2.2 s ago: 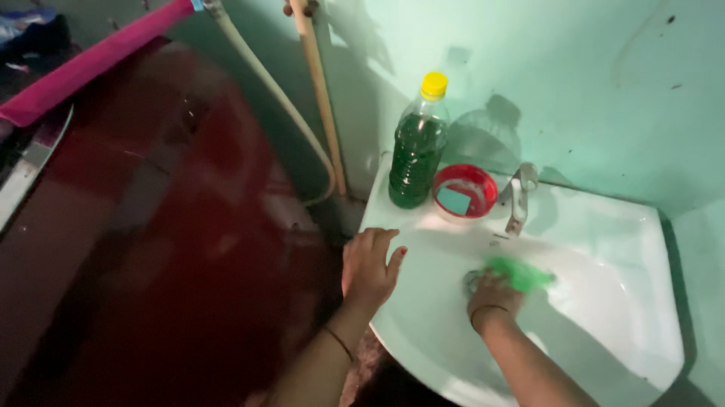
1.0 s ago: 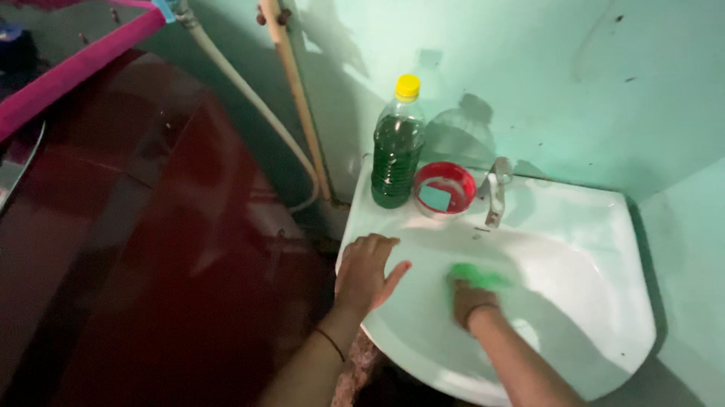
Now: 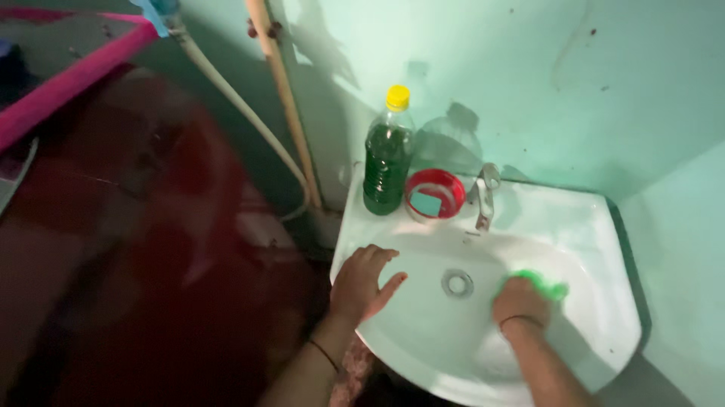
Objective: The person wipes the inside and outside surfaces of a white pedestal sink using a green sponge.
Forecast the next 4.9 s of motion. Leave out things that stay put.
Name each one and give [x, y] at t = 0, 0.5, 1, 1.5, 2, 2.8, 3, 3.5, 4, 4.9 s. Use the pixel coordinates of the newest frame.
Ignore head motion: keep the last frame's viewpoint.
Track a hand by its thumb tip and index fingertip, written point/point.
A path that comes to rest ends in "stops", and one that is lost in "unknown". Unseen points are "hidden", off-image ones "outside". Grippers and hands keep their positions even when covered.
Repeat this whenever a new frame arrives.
green mesh sponge: [535, 285] [540, 279] [521, 288] [398, 311] [448, 332] [593, 289] [532, 333] [615, 279] [565, 223] [510, 196]
left hand: [403, 273]/[395, 252] [400, 271]/[392, 252] [397, 269]/[391, 252] [397, 269]/[391, 252] [395, 268]/[390, 252] [426, 295]/[421, 285] [429, 300]/[423, 285] [424, 307]/[417, 290] [429, 311]/[425, 297] [423, 306]/[421, 295]
right hand: [505, 291]/[511, 281] [507, 302]/[522, 283] [512, 317]/[508, 296] [402, 343]/[395, 317] [428, 350]/[436, 338] [572, 318]/[564, 296] [525, 351]/[517, 331] [575, 299]/[579, 268] [546, 240]/[546, 213] [486, 225]/[490, 200]

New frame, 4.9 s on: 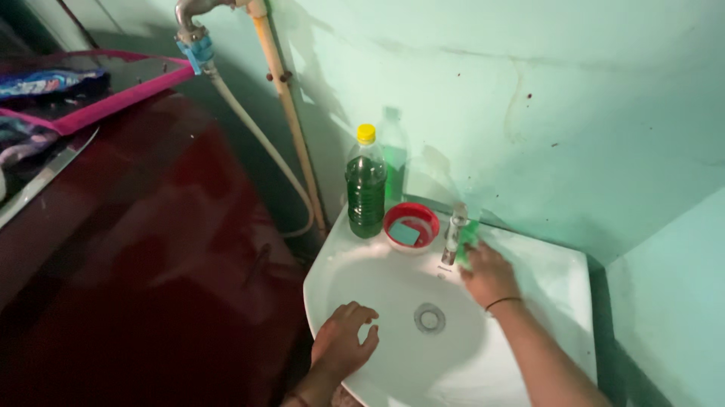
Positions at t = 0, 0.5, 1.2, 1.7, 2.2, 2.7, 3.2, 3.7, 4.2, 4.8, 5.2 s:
green mesh sponge: [468, 240] [548, 300] [548, 310] [541, 318] [419, 371] [432, 353] [463, 346] [404, 317] [404, 317] [404, 317] [387, 311]
chrome sink tap handle: [459, 214] [459, 214] [459, 214] [459, 214] [459, 214] [459, 214] [459, 214] [455, 213] [464, 220] [452, 216] [445, 209]
left hand: [373, 330]/[374, 320] [373, 327]/[373, 316] [378, 335]/[378, 324] [368, 338]/[371, 326] [368, 338]/[370, 324] [370, 336]/[372, 321] [369, 332]/[369, 321] [366, 334]/[366, 323] [362, 332]/[365, 324] [359, 329]/[361, 320] [358, 327]/[360, 317]
right hand: [462, 271]/[468, 248] [543, 320]/[561, 294] [541, 335]/[556, 306] [531, 353]/[551, 328] [428, 400]/[440, 371] [429, 382]/[433, 364] [461, 352]/[465, 345] [445, 219]/[457, 217] [447, 275]/[443, 276] [449, 238]/[450, 232] [407, 346]/[406, 337]

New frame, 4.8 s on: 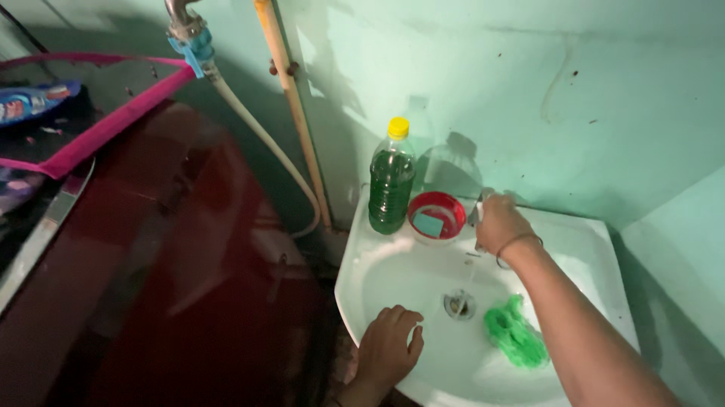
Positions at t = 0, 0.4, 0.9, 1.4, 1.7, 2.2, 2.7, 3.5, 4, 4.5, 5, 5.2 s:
green mesh sponge: [515, 333] [440, 307] [508, 293] [523, 293] [412, 315] [530, 339] [560, 367] stops
red and white soap tub: [436, 217] [436, 217] [436, 217] [436, 217] [436, 217] [436, 217] [435, 233] [470, 283] [494, 300] [486, 300] [507, 291] [506, 290]
left hand: [418, 332]/[419, 321] [419, 330]/[418, 319] [419, 331]/[415, 316] [420, 332]/[414, 309] [423, 330]/[416, 309] [422, 304]/[416, 278] [434, 262]/[425, 252] [460, 316]/[452, 303] [476, 333]/[474, 312] [420, 310]/[418, 280] [399, 311]/[399, 287] [396, 312]/[394, 288]
right hand: [482, 222]/[480, 215] [442, 330]/[438, 320] [501, 303]/[507, 302] [514, 317]/[512, 308] [422, 343]/[417, 336] [528, 348]/[518, 331] [473, 207]/[483, 199] [481, 207]/[481, 185] [490, 341]/[487, 335] [486, 333]/[478, 326] [494, 315]/[486, 307] [493, 316]/[483, 298]

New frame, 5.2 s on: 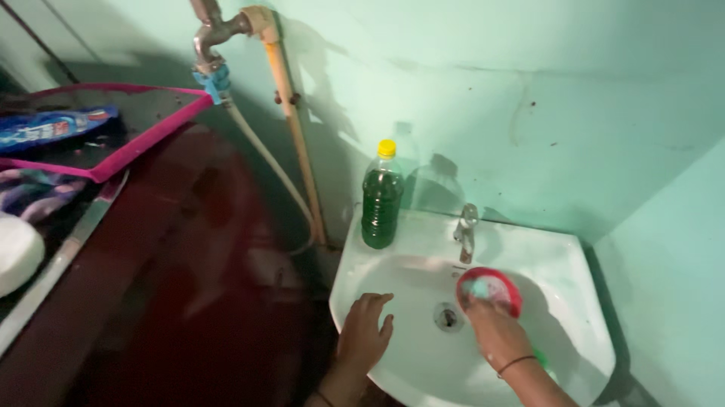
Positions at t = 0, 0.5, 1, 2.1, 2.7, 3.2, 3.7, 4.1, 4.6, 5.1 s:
green mesh sponge: [542, 360] [542, 360] [542, 360] [408, 340] [379, 299] [435, 292] [430, 221] [432, 264] [491, 219] [379, 285]
red and white soap tub: [488, 295] [441, 212] [534, 175] [543, 245] stops
right hand: [477, 320]/[467, 303] [455, 226]/[449, 217] [582, 186]/[559, 164] [418, 360]/[411, 337] [396, 340]/[394, 325] [439, 314]/[439, 288] [415, 239]/[420, 225] [434, 287]/[430, 262] [483, 253]/[486, 231] [383, 329]/[379, 310]

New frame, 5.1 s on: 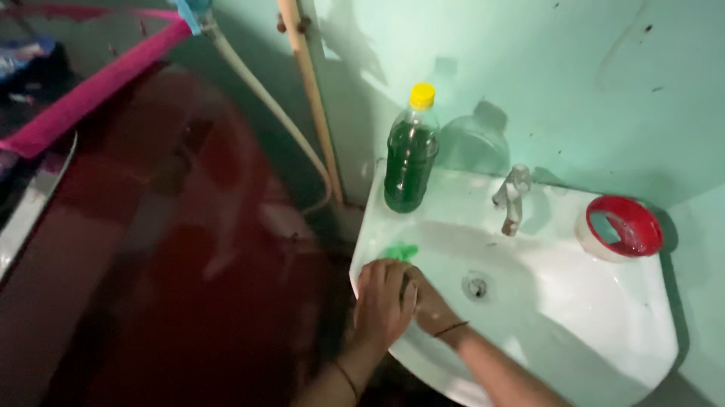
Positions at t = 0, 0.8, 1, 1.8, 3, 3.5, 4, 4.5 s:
green mesh sponge: [398, 253] [551, 301] [511, 324] [420, 273] [585, 213] [584, 208] [598, 210] [449, 326]
right hand: [403, 303]/[398, 282] [551, 333]/[542, 308] [497, 345]/[498, 324] [417, 296]/[415, 282] [570, 237]/[584, 211] [564, 222]/[588, 215] [574, 216]/[608, 217] [467, 358]/[451, 330]

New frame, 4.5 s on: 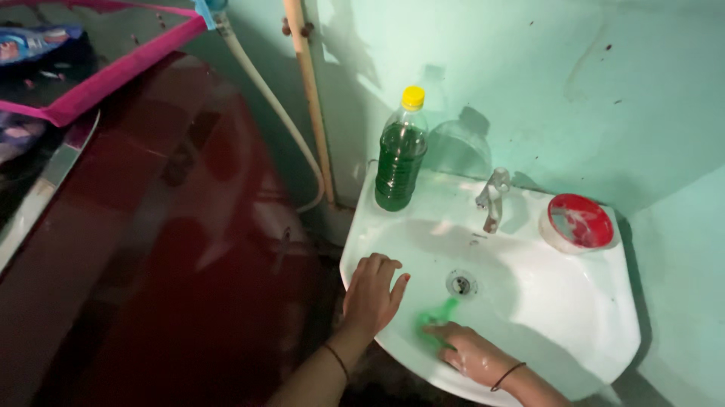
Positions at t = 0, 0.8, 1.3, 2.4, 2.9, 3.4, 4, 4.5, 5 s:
green mesh sponge: [436, 322] [539, 304] [462, 339] [404, 268] [405, 267] [444, 271] [397, 247] [429, 251] [445, 238]
left hand: [406, 278]/[398, 266] [406, 278]/[399, 267] [407, 277]/[399, 266] [408, 279]/[401, 266] [409, 278]/[402, 265] [412, 283]/[403, 267] [415, 290]/[402, 263] stops
right hand: [453, 354]/[438, 326] [532, 339]/[518, 328] [464, 375]/[451, 352] [410, 325]/[400, 308] [400, 317]/[397, 310] [452, 297]/[444, 287] [396, 293]/[390, 278] [421, 268]/[415, 258] [432, 264]/[422, 252]

